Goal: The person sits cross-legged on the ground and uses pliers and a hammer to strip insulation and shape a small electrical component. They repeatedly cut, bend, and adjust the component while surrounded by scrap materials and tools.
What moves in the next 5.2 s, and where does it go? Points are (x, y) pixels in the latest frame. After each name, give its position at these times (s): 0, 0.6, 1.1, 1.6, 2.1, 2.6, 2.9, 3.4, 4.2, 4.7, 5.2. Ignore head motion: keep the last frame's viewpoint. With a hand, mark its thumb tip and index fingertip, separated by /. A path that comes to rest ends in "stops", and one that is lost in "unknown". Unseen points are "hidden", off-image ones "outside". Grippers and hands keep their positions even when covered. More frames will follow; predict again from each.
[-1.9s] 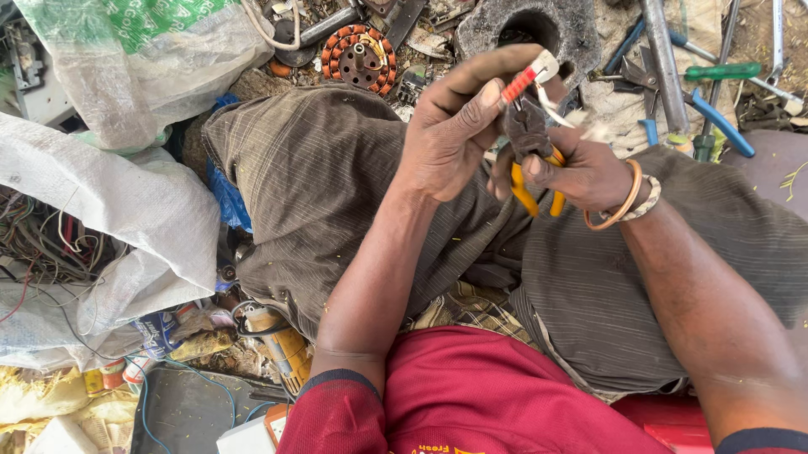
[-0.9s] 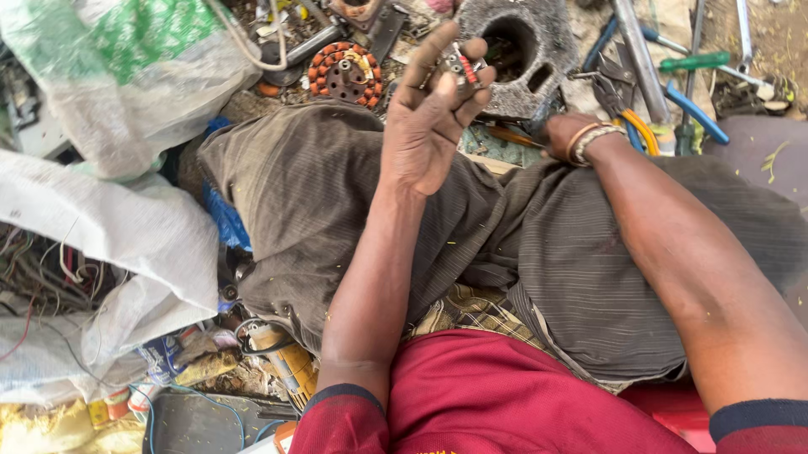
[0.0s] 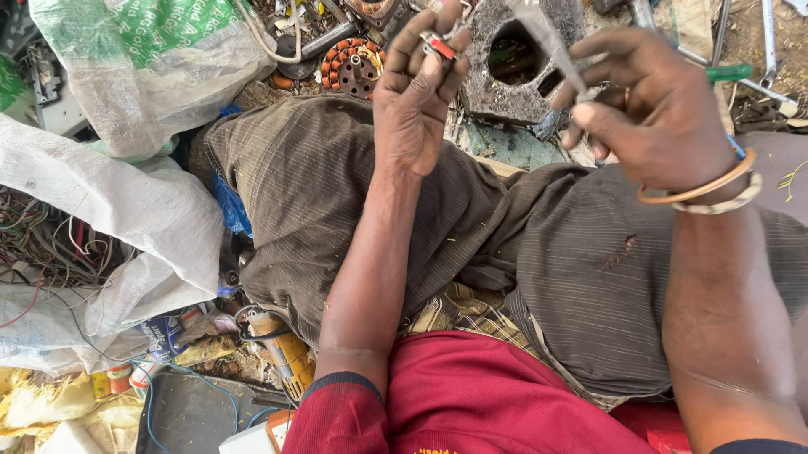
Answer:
small red electrical component with wires: (439, 45) (437, 51) (455, 52) (421, 45) (489, 58) (501, 64) (496, 69) (499, 58) (560, 48) (563, 55) (556, 55)
yellow-handled pliers: (627, 101) (627, 101) (627, 101) (627, 101) (627, 101) (631, 115) (618, 125) (640, 113) (617, 141) stops
screwdriver with amber handle: (574, 78) (552, 99) (557, 91) (543, 121) (537, 132) stops
steel-handled hammer: (643, 13) (643, 13) (643, 13) (643, 13) (643, 13) (643, 13) (643, 13) (643, 13) (643, 13) outside outside
left hand: (434, 66)/(426, 18) (427, 66)/(428, 27) (435, 62)/(442, 31) (410, 59)/(405, 34) (481, 89)/(468, 46) (495, 88)/(482, 48) (495, 91)/(481, 51) (492, 73)/(493, 43) (532, 49)/(557, 11) (539, 61)/(538, 59) (535, 66)/(528, 72)
right hand: (581, 111)/(576, 77) (567, 115)/(562, 90) (580, 115)/(565, 86) (577, 108)/(578, 99) (632, 117)/(659, 124) (622, 136)/(649, 112) (622, 135)/(635, 126) (640, 117)/(648, 94) (564, 63)/(565, 47) (617, 51)/(638, 26) (659, 61)/(667, 57)

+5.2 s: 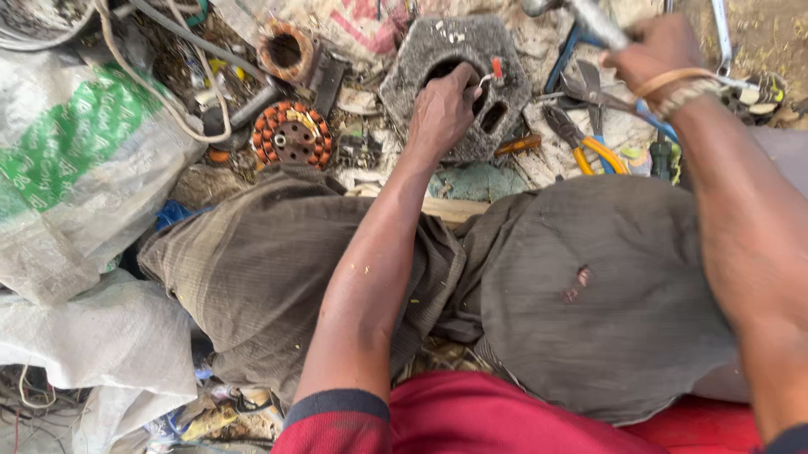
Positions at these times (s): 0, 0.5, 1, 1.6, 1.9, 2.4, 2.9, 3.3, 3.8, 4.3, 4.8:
small red electrical component with wires: (496, 69) (498, 75) (493, 68) (496, 68) (492, 77) (498, 68) (523, 77) (544, 107) (557, 140) (525, 128) (461, 145)
yellow-handled pliers: (581, 139) (581, 139) (581, 139) (581, 139) (581, 139) (581, 139) (581, 139) (581, 139) (581, 139) (581, 139) (574, 116)
steel-handled hammer: (596, 21) (548, 78) (563, 63) (611, 50) (565, 72) (600, 56) (590, 53) (614, 62) stops
left hand: (475, 85)/(470, 91) (479, 88)/(478, 82) (474, 83)/(477, 85) (475, 84)/(475, 87) (473, 84)/(477, 76) (473, 82)/(474, 75) (496, 84)/(504, 67) (506, 106)/(514, 90) (527, 146)/(529, 122) (517, 137)/(520, 133) (457, 176)/(438, 133)
right hand: (609, 55)/(618, 47) (553, 108)/(600, 125) (565, 96)/(605, 117) (580, 93)/(615, 105) (565, 95)/(613, 110) (588, 83)/(631, 102) (592, 32)/(600, 52) (552, 109)/(553, 81) (579, 150)/(568, 123) (588, 116)/(577, 101) (584, 129)/(590, 120)

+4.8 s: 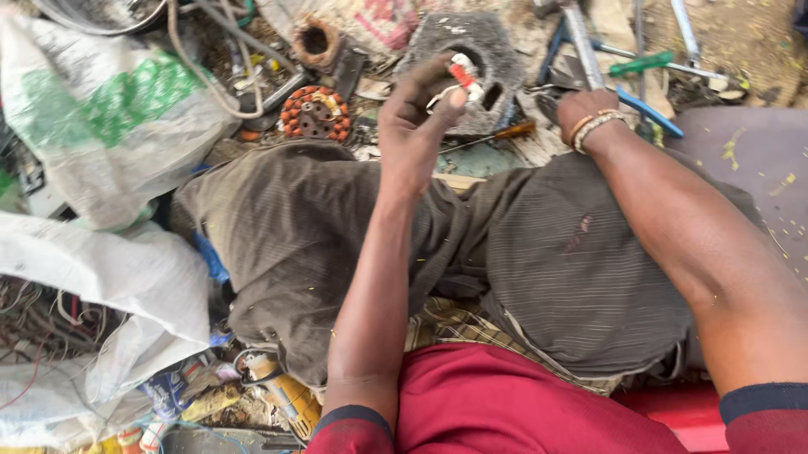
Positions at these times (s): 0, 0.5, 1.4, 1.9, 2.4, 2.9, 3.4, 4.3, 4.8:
small red electrical component with wires: (462, 76) (454, 73) (468, 86) (451, 84) (449, 101) (438, 97) (455, 75) (463, 73) (445, 108)
yellow-handled pliers: (562, 113) (549, 118) (552, 107) (516, 109) (519, 119) (505, 118) (536, 100) (537, 96) (525, 114)
left hand: (459, 102)/(444, 68) (452, 96)/(443, 84) (461, 93)/(460, 88) (447, 89)/(442, 73) (451, 112)/(443, 87) (445, 96)/(414, 82) (441, 84)/(453, 80) (444, 88)/(467, 63) (416, 78)/(428, 62)
right hand: (572, 126)/(576, 119) (559, 129)/(559, 111) (515, 114)/(502, 111) (507, 132)/(496, 108) (512, 143)/(493, 126) (501, 135)/(504, 127) (547, 102)/(549, 77) (523, 107)/(531, 90) (531, 112)/(525, 85)

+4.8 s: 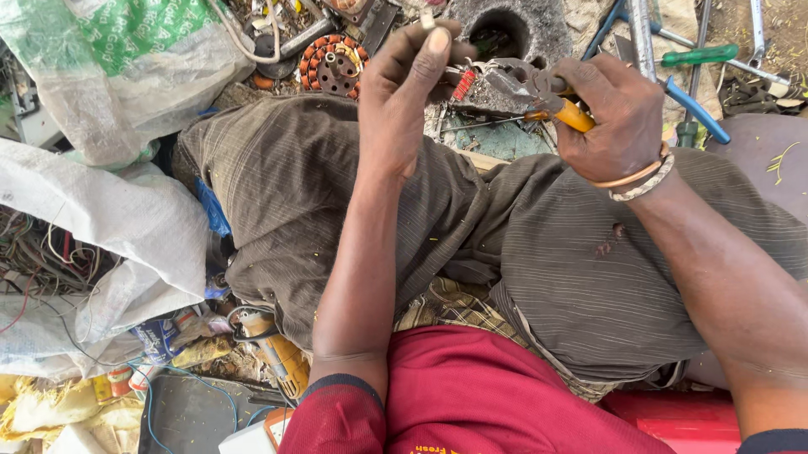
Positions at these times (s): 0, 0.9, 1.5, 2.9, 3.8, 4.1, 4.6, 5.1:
small red electrical component with wires: (465, 83) (510, 17) (498, 37) (492, 61) (484, 70) (514, 51) (512, 41) (507, 55)
yellow-handled pliers: (553, 103) (585, 70) (538, 117) (537, 119) (527, 120) (561, 91) (552, 97) (544, 116)
left hand: (436, 44)/(454, 26) (436, 59)/(458, 49) (486, 76)/(487, 27) (472, 87)/(506, 55) (502, 104)/(453, 119) (515, 97)/(468, 118) (472, 77)/(493, 40) (490, 89)/(491, 69)
right hand: (560, 102)/(559, 70) (554, 82)/(563, 76) (528, 126)/(509, 142) (503, 167)/(511, 146) (494, 152)/(525, 147) (535, 89)/(556, 79) (514, 133)/(534, 111) (512, 149)/(514, 139)

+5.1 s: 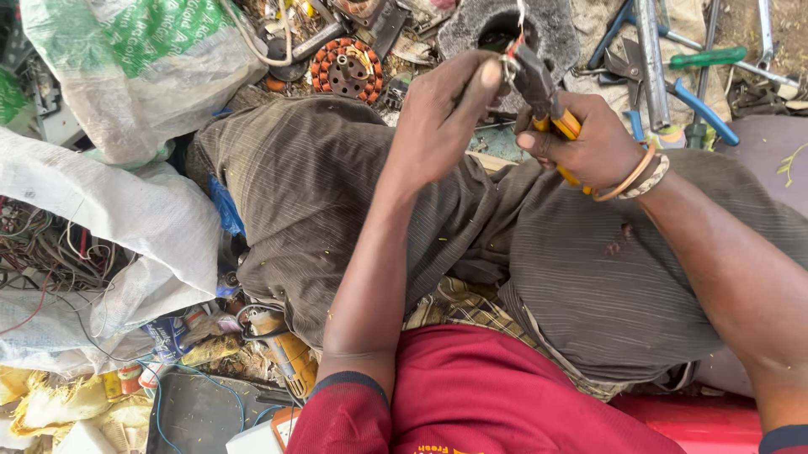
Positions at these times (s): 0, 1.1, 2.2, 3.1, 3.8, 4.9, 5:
small red electrical component with wires: (514, 50) (522, 49) (548, 44) (576, 58) (542, 46) (507, 65) (504, 63)
yellow-handled pliers: (550, 111) (548, 122) (589, 89) (613, 98) (587, 90) (566, 105) (564, 104)
small metal bracket: hidden hidden (530, 73) (555, 91) (525, 82) (478, 92) (474, 97)
left hand: (496, 84)/(497, 64) (513, 85)/(512, 66) (520, 92)/(511, 110) (550, 118)/(538, 124) (521, 111)/(515, 134) (487, 120)/(472, 140) (469, 113)/(445, 141)
right hand: (518, 144)/(520, 134) (517, 152)/(515, 157) (586, 81)/(584, 82) (582, 95)/(585, 86) (578, 108)/(586, 101) (554, 109)/(568, 98) (550, 114)/(565, 98)

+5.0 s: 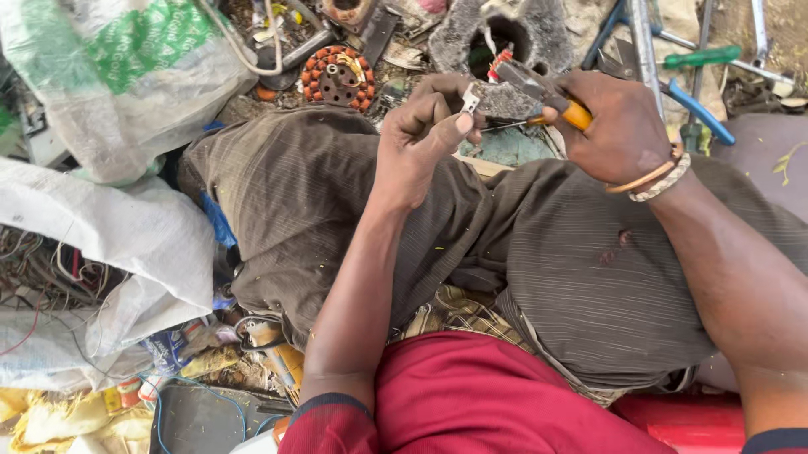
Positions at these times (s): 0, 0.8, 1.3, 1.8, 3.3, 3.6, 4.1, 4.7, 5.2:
small red electrical component with wires: (500, 63) (513, 66) (504, 94) (493, 33) (519, 87) (523, 95) (519, 85) (603, 35) (602, 36)
yellow-handled pliers: (562, 103) (556, 108) (533, 137) (588, 93) (580, 74) stops
left hand: (465, 117)/(441, 146) (161, 30)/outside (481, 86)/(520, 66) (489, 68)/(492, 38) (512, 80)/(491, 74) (508, 71)/(495, 83) (520, 83)/(485, 82) (483, 61)/(488, 79) (438, 42)/(460, 22)
right hand: (548, 114)/(563, 98) (553, 106)/(568, 90) (536, 166)/(527, 167) (574, 98)/(589, 80) (521, 100)/(522, 86) (535, 97)/(534, 92) (538, 91)/(538, 84) (611, 39)/(603, 45) (617, 43)/(616, 40)

